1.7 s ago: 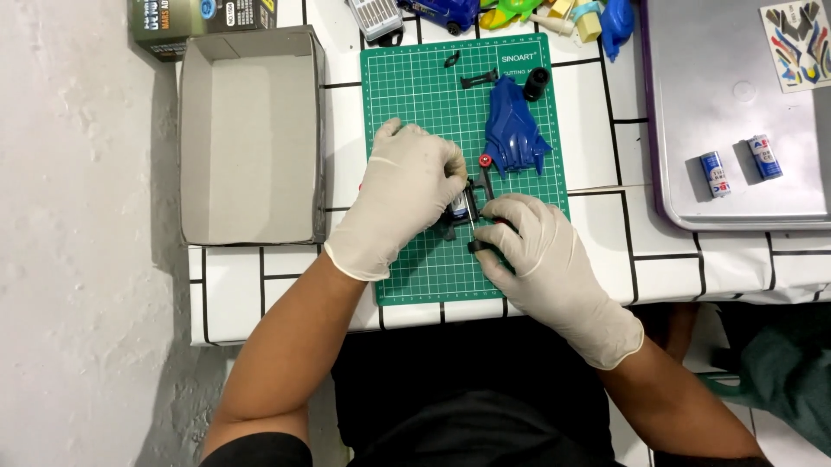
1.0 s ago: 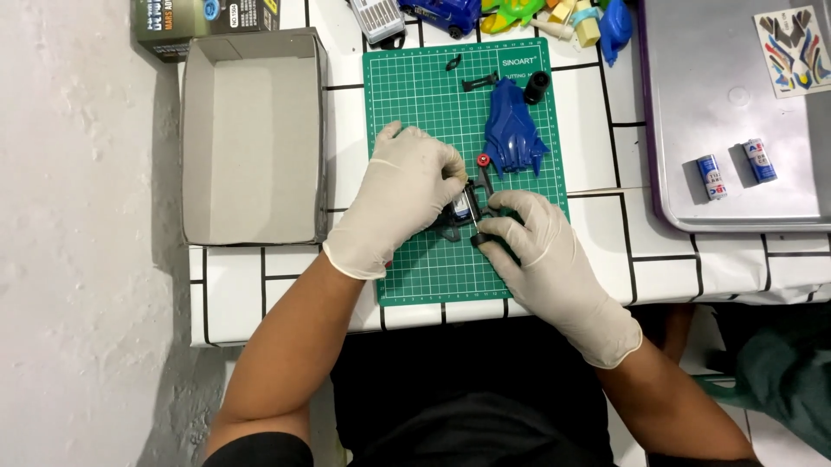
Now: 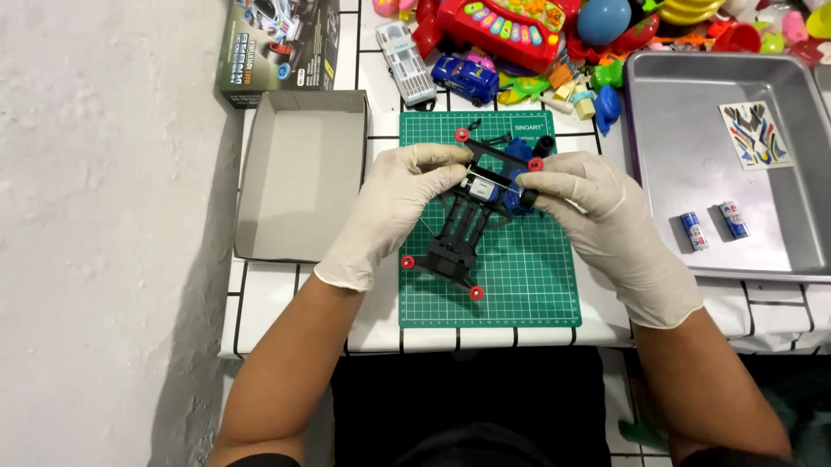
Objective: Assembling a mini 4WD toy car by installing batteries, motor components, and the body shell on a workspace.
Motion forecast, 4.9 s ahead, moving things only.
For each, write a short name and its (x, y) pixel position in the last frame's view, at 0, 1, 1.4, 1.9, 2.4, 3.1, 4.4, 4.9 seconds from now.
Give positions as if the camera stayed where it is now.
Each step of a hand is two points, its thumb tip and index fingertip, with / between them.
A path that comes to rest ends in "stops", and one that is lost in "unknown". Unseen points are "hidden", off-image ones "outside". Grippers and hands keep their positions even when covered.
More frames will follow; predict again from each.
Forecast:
black toy car chassis with red rollers: (467, 218) (485, 182) (485, 187) (489, 182) (488, 189) (516, 166) (530, 155) (516, 168)
black wheel with axle: (527, 198) (524, 149) (522, 158) (529, 156) (529, 161) (552, 135) hidden hidden
black toy wheel: (547, 143) hidden hidden hidden hidden hidden (484, 117) (488, 125)
left hand: (470, 169)/(469, 153) (470, 155)/(461, 137) (468, 155)/(462, 140) (482, 161)/(475, 134) (479, 165)/(472, 135) (506, 140)/(503, 106) (479, 121)/(488, 94) (493, 129)/(492, 101)
right hand: (531, 196)/(523, 175) (522, 156)/(528, 129) (519, 166)/(524, 140) (519, 164)/(526, 142) (520, 167)/(527, 149) (550, 138)/(552, 123) (568, 123)/(569, 112) (544, 132)/(549, 119)

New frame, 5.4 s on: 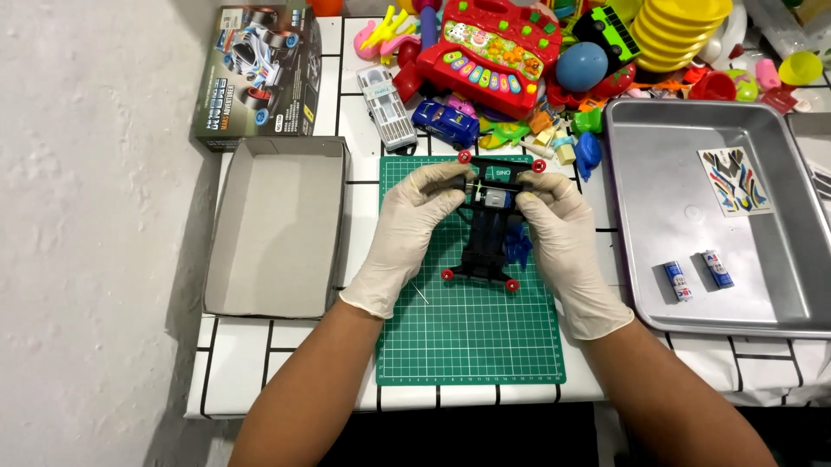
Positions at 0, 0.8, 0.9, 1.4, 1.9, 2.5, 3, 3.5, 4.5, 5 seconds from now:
black toy wheel: (460, 184) (461, 180) (460, 181) (459, 183) (459, 187) (463, 190) (461, 191) (461, 194) (458, 201) (454, 201)
left hand: (467, 193)/(463, 164) (465, 191)/(462, 161) (465, 189)/(462, 161) (468, 193)/(465, 163) (468, 196)/(464, 168) (473, 198)/(465, 172) (474, 202)/(464, 173) (473, 206)/(467, 176) (472, 217)/(468, 189) (467, 218)/(461, 189)

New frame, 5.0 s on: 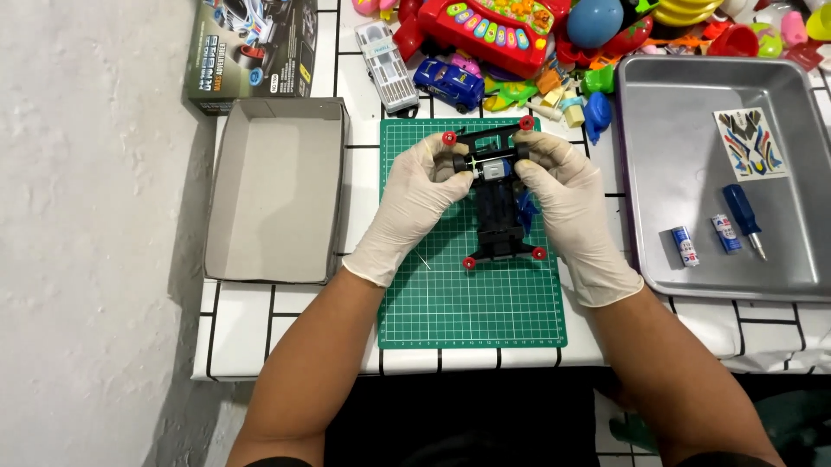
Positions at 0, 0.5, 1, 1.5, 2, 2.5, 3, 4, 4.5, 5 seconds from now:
black toy car chassis with red rollers: (496, 195) (500, 216) (495, 217) (498, 178) (506, 122) (532, 143) (441, 190) stops
black wheel with axle: (522, 152) (505, 169) (505, 173) (480, 128) (448, 119) (483, 156) (459, 177) (412, 220) hidden hidden
black toy wheel: (460, 163) (455, 169) (450, 174) (445, 179) (480, 173) (523, 193) (465, 223) (467, 216) stops
left hand: (473, 182)/(467, 152) (488, 184)/(481, 155) (481, 184)/(481, 167) (452, 150)/(452, 139) (459, 151)/(444, 150) (474, 166)/(472, 166) (413, 132)/(407, 108) (367, 126)/(376, 105) (369, 127)/(378, 108) (383, 127)/(397, 109)
right hand: (513, 162)/(519, 136) (499, 182)/(498, 149) (498, 201)/(513, 131) (571, 135)/(552, 116) (556, 139)/(552, 127) (556, 139)/(576, 132) (455, 168)/(455, 154) (410, 298)/(401, 286) (422, 278)/(431, 286) (436, 284)/(439, 284)

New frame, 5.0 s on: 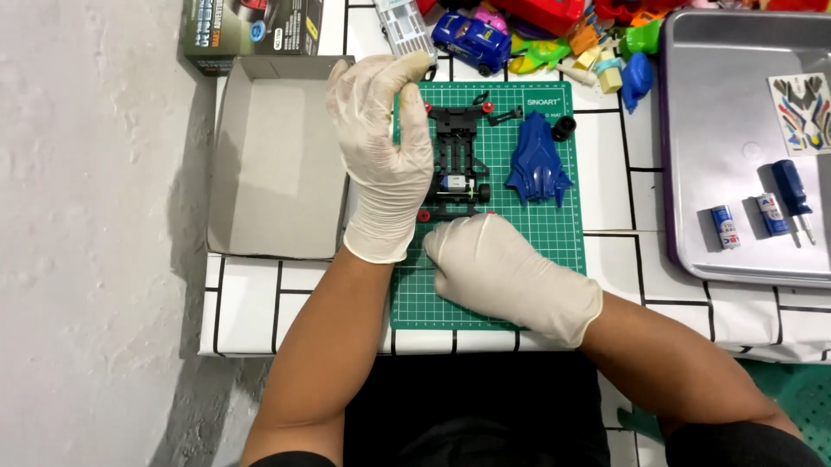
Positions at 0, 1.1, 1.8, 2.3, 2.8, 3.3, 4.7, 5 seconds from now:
black toy wheel: (566, 126) (520, 96) (472, 108) (474, 110) (480, 120) (473, 106) (541, 110) (540, 107)
left hand: (406, 86)/(422, 64) (524, 109)/(539, 77) (489, 119)/(485, 75) (481, 120)/(480, 65) (489, 129)/(497, 80) (487, 119)/(481, 79) (442, 125)/(435, 125) (438, 120)/(433, 120)
right hand: (454, 264)/(458, 263) (595, 89)/(587, 75) (515, 122)/(511, 112) (512, 126)/(505, 118) (519, 126)/(509, 119) (521, 121)/(516, 96) (523, 117)/(540, 89) (522, 116)/(540, 89)

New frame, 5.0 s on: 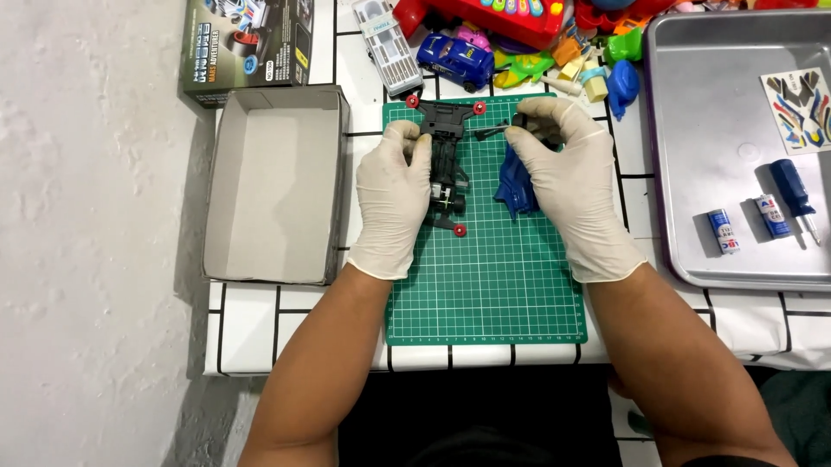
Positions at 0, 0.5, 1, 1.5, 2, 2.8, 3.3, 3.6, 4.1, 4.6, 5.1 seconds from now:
black toy car chassis with red rollers: (444, 162) (453, 162) (464, 164) (469, 165) (498, 150) (620, 82) (507, 144) (500, 147) (492, 152) stops
black wheel with axle: hidden hidden hidden hidden (467, 197) (558, 125) (474, 189) (469, 194) stops
black toy wheel: (460, 204) (477, 203) (489, 206) (493, 207) (527, 189) (623, 144) (534, 184) (530, 188) (524, 198) stops
black toy wheel: (519, 122) (515, 124) (507, 125) (505, 125) (529, 103) (680, 47) (540, 97) (532, 103) (524, 108) stops
left hand: (423, 139)/(418, 138) (436, 138)/(430, 128) (450, 141)/(443, 130) (456, 140)/(448, 128) (488, 119)/(472, 104) (544, 142)/(540, 120) (432, 109)/(440, 90) (445, 115)/(449, 102) (451, 119)/(444, 117) (455, 121)/(446, 119) (460, 129)/(448, 126)
right hand: (503, 131)/(520, 103) (494, 136)/(514, 104) (494, 138)/(509, 107) (495, 136)/(508, 109) (506, 123)/(528, 100) (655, 65)/(679, 51) (519, 113)/(542, 92) (512, 119)/(534, 103) (506, 125)/(527, 109) stops

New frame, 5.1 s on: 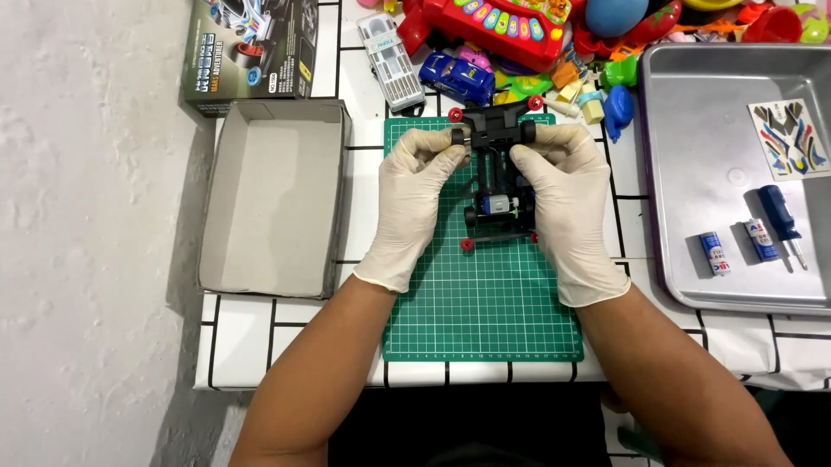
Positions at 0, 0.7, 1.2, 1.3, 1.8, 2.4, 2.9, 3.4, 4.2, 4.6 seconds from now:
black toy car chassis with red rollers: (495, 173) (494, 175) (491, 174) (491, 174) (489, 170) (445, 140) (447, 143) (462, 157) stops
black wheel with axle: (470, 217) (469, 218) (465, 215) (466, 216) (461, 214) (419, 181) (428, 189) (439, 196) stops
black toy wheel: (526, 215) (525, 217) (521, 216) (521, 215) (520, 207) (481, 174) (484, 174) (493, 191) stops
black toy wheel: (527, 132) (523, 134) (522, 133) (524, 132) (520, 124) (468, 90) (464, 98) (489, 114) stops
black toy wheel: (458, 136) (460, 138) (458, 136) (460, 136) (455, 134) (405, 104) (404, 114) (432, 119) stops
black plastic retaining clip: hidden hidden hidden hidden hidden hidden (507, 115) (463, 144) stops
left hand: (463, 148)/(451, 145) (465, 151)/(453, 148) (463, 144)/(452, 143) (463, 145)/(449, 138) (484, 164)/(480, 150) (427, 131)/(426, 129) (431, 132)/(434, 137) (439, 139)/(451, 147) (444, 134)/(453, 144) (437, 134)/(450, 144)
right hand: (504, 149)/(528, 132) (500, 149)/(523, 132) (498, 151)/(524, 124) (497, 150)/(524, 117) (512, 141)/(534, 133) (503, 150)/(508, 139) (516, 115)/(535, 93) (466, 148)/(481, 129) (471, 150)/(477, 130) (469, 146)/(476, 135)

